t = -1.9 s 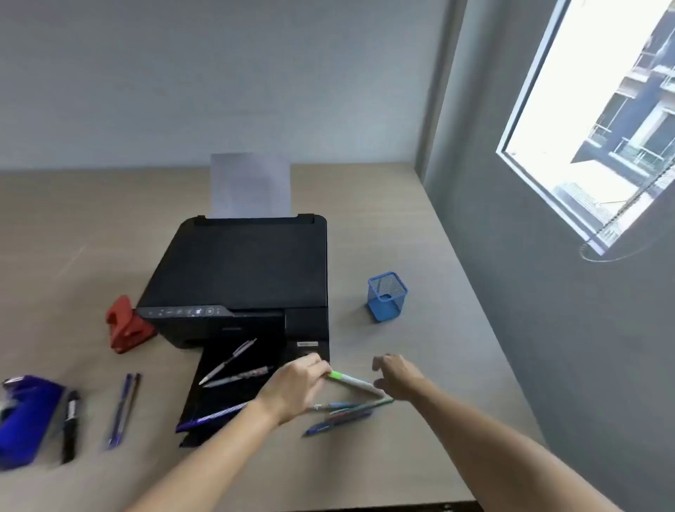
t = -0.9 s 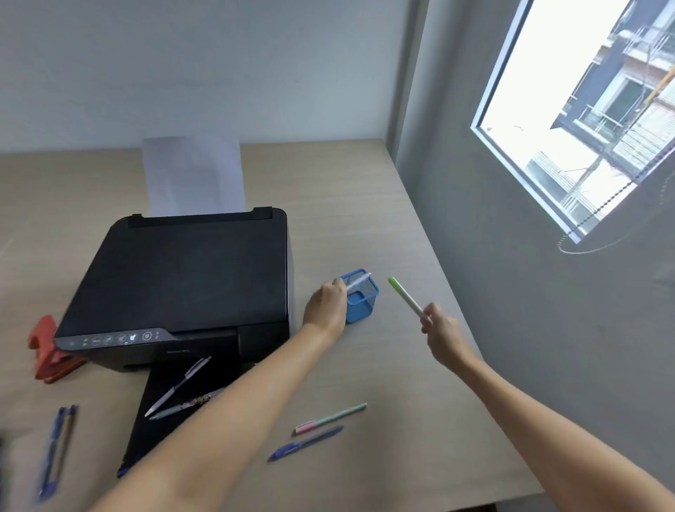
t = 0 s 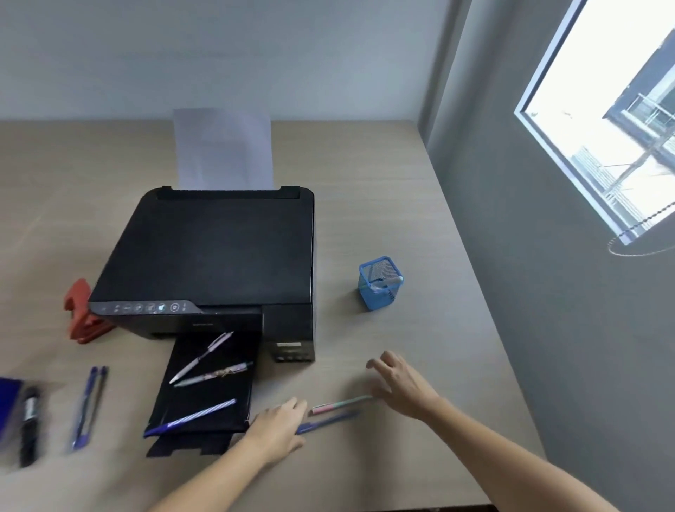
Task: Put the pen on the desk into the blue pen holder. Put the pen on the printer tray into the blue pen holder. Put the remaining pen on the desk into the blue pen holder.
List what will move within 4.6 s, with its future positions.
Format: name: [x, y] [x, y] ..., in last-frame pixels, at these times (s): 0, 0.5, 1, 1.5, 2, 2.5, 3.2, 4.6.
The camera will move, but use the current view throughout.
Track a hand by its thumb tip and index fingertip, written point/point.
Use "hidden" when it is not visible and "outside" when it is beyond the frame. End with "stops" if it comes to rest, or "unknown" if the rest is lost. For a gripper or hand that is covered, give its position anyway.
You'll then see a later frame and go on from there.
mint green pen with pink cap: [344, 404] [412, 343] [412, 282] [389, 282] [389, 282] [389, 282] hidden hidden
blue retractable pen: [323, 423] [364, 333] hidden hidden hidden hidden hidden hidden
silver pen: [200, 357] [200, 357] [200, 357] [208, 353] [188, 361] [198, 408] [361, 264] hidden
patterned pen: [214, 375] [214, 375] [214, 375] [214, 375] [199, 381] [213, 381] [394, 265] hidden
striped pen with blue cap: [190, 418] [190, 418] [190, 418] [190, 418] [190, 418] [180, 418] [355, 268] hidden
black marker: [29, 425] [29, 425] [29, 425] [29, 425] [29, 425] [29, 425] hidden [32, 403]
left hand: [302, 438]/[295, 419] [347, 339]/[338, 345] [366, 299]/[365, 281] [193, 367]/[194, 364] [161, 380]/[168, 375] [178, 430]/[169, 424] [337, 267]/[340, 272] [25, 429]/[27, 411]
right hand: [373, 390]/[372, 373] [437, 367]/[438, 373] [441, 282]/[438, 284] [316, 369]/[317, 371] [247, 374]/[244, 356] [270, 383]/[273, 379] [424, 269]/[419, 267] [80, 371]/[87, 378]

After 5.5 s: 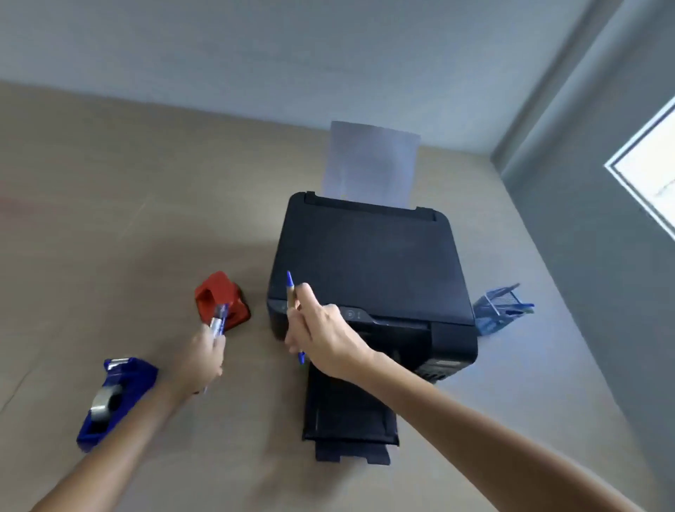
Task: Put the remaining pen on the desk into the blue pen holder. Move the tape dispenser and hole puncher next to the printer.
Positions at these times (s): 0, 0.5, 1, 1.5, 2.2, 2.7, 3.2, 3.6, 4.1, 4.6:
black marker: [215, 327] [499, 275] [528, 305] [506, 276] stops
blue ballpoint pen: [220, 329] [499, 281] hidden hidden hidden hidden hidden hidden hidden hidden
gold pen with blue cap: [294, 315] [553, 284] [542, 297] hidden hidden hidden hidden hidden hidden hidden
blue mesh pen holder: [497, 311] [497, 311] [497, 311] [510, 315] [486, 284] stops
blue tape dispenser: [114, 402] [114, 402] [114, 402] [114, 402] [114, 402] [114, 402] [114, 402] [154, 382] [140, 363] [339, 226]
red hole puncher: [220, 299] [220, 299] [220, 299] [220, 299] [220, 299] [220, 299] [220, 299] [220, 299] [210, 278] [411, 180]
left hand: [217, 336]/[217, 347] [503, 285]/[505, 274] [526, 303]/[520, 305] [504, 287]/[509, 312] [481, 257]/[490, 273] [496, 209]/[479, 225] [233, 271]/[234, 273] [142, 407]/[141, 387] [131, 359]/[119, 359] [358, 225]/[340, 224]
right hand: [295, 309]/[303, 315] [564, 297]/[546, 291] [554, 305]/[551, 311] [546, 299]/[546, 310] [513, 279]/[506, 283] [531, 235]/[538, 242] [314, 229]/[316, 246] [231, 291]/[246, 286] [215, 273]/[216, 269] [425, 181]/[434, 181]

